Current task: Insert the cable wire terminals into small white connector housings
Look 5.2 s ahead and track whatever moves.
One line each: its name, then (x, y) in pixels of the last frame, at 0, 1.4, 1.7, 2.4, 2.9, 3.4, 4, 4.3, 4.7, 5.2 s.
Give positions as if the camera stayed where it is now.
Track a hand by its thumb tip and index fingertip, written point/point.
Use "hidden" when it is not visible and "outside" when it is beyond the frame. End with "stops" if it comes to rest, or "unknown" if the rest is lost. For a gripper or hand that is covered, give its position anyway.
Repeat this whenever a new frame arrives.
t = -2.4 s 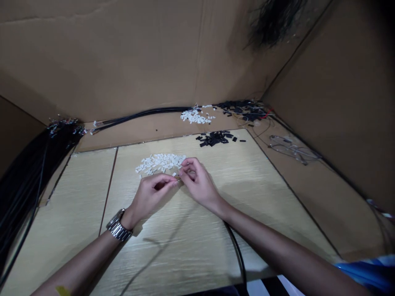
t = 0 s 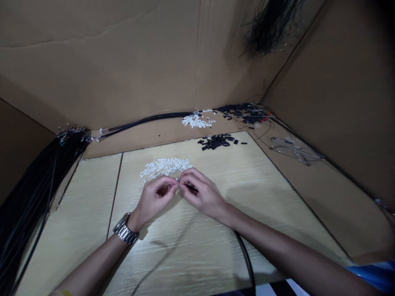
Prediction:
black cable with wire terminals: (243, 249) (241, 239) (240, 239) (239, 240) (244, 242) (243, 240) (246, 243) (246, 244) stops
left hand: (176, 187)/(178, 186) (171, 194)/(177, 194) (175, 191)/(177, 187) (171, 183)/(175, 182) (180, 193)/(181, 195) (179, 195)/(179, 198) stops
right hand: (183, 187)/(180, 188) (181, 192)/(180, 194) (180, 189)/(180, 192) (181, 187)/(182, 189) (185, 188)/(186, 191) (186, 194)/(185, 198) stops

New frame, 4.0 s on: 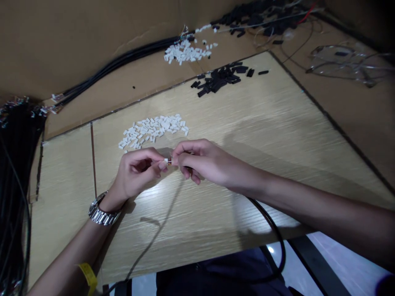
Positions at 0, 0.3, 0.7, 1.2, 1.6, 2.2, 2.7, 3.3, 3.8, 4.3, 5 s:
black cable with wire terminals: (267, 216) (268, 218) (270, 224) (267, 222) (268, 222) (270, 225) (267, 227) (261, 229) (255, 220) (258, 215) (252, 218)
small white connector housing: (166, 161) (166, 160) (166, 159) (167, 158) (167, 159) (168, 158) (166, 156) (164, 155) (162, 153) (162, 156) (159, 154)
left hand: (166, 163)/(167, 168) (166, 163)/(166, 168) (165, 162)/(165, 168) (167, 162)/(166, 167) (166, 162)/(166, 166) (169, 163)/(167, 168) (167, 160)/(166, 164) (164, 159)/(164, 163) (162, 155)/(161, 162) (161, 157)/(160, 163) (158, 154)/(156, 162)
right hand: (175, 160)/(174, 167) (172, 160)/(174, 167) (173, 160)/(175, 166) (171, 159)/(176, 165) (171, 158)/(176, 163) (171, 159)/(175, 165) (169, 156)/(173, 160) (170, 157)/(169, 158) (164, 153)/(167, 157) (165, 162)/(167, 164) (164, 165)/(166, 165)

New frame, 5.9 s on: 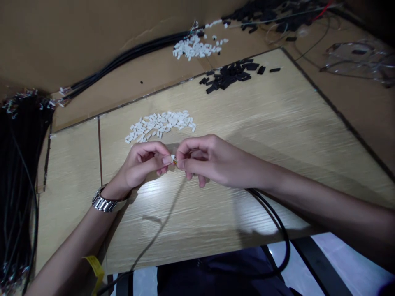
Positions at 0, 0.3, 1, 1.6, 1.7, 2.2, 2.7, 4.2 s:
black cable with wire terminals: (269, 209) (273, 217) (272, 224) (276, 227) (276, 228) (279, 231) (277, 232) (275, 224)
right hand: (177, 166)/(179, 169) (180, 163)/(179, 165) (181, 156)/(176, 155) (183, 160)/(177, 158) (182, 160)/(176, 157) (181, 163)/(175, 158) (184, 161)/(177, 155) (180, 156)/(176, 158)

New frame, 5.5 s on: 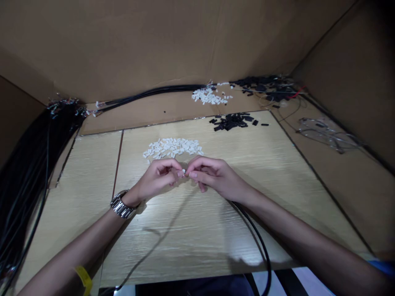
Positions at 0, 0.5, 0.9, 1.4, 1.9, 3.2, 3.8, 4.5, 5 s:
black cable with wire terminals: (252, 229) (255, 234) (249, 224) (251, 225) (256, 230) (260, 233) (259, 232) (260, 235) (264, 239)
left hand: (185, 173)/(183, 178) (186, 173)/(182, 178) (185, 177)/(183, 181) (186, 176)/(185, 179) (185, 183)/(188, 179) (185, 181)/(182, 179) stops

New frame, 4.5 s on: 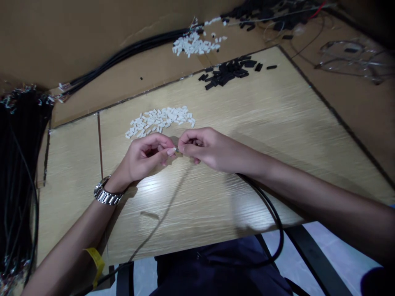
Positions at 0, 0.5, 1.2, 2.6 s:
black cable with wire terminals: (265, 201) (270, 204) (264, 201) (255, 195)
right hand: (180, 149)/(181, 155) (179, 150)/(179, 156) (175, 143)/(181, 151) (177, 132)/(183, 140)

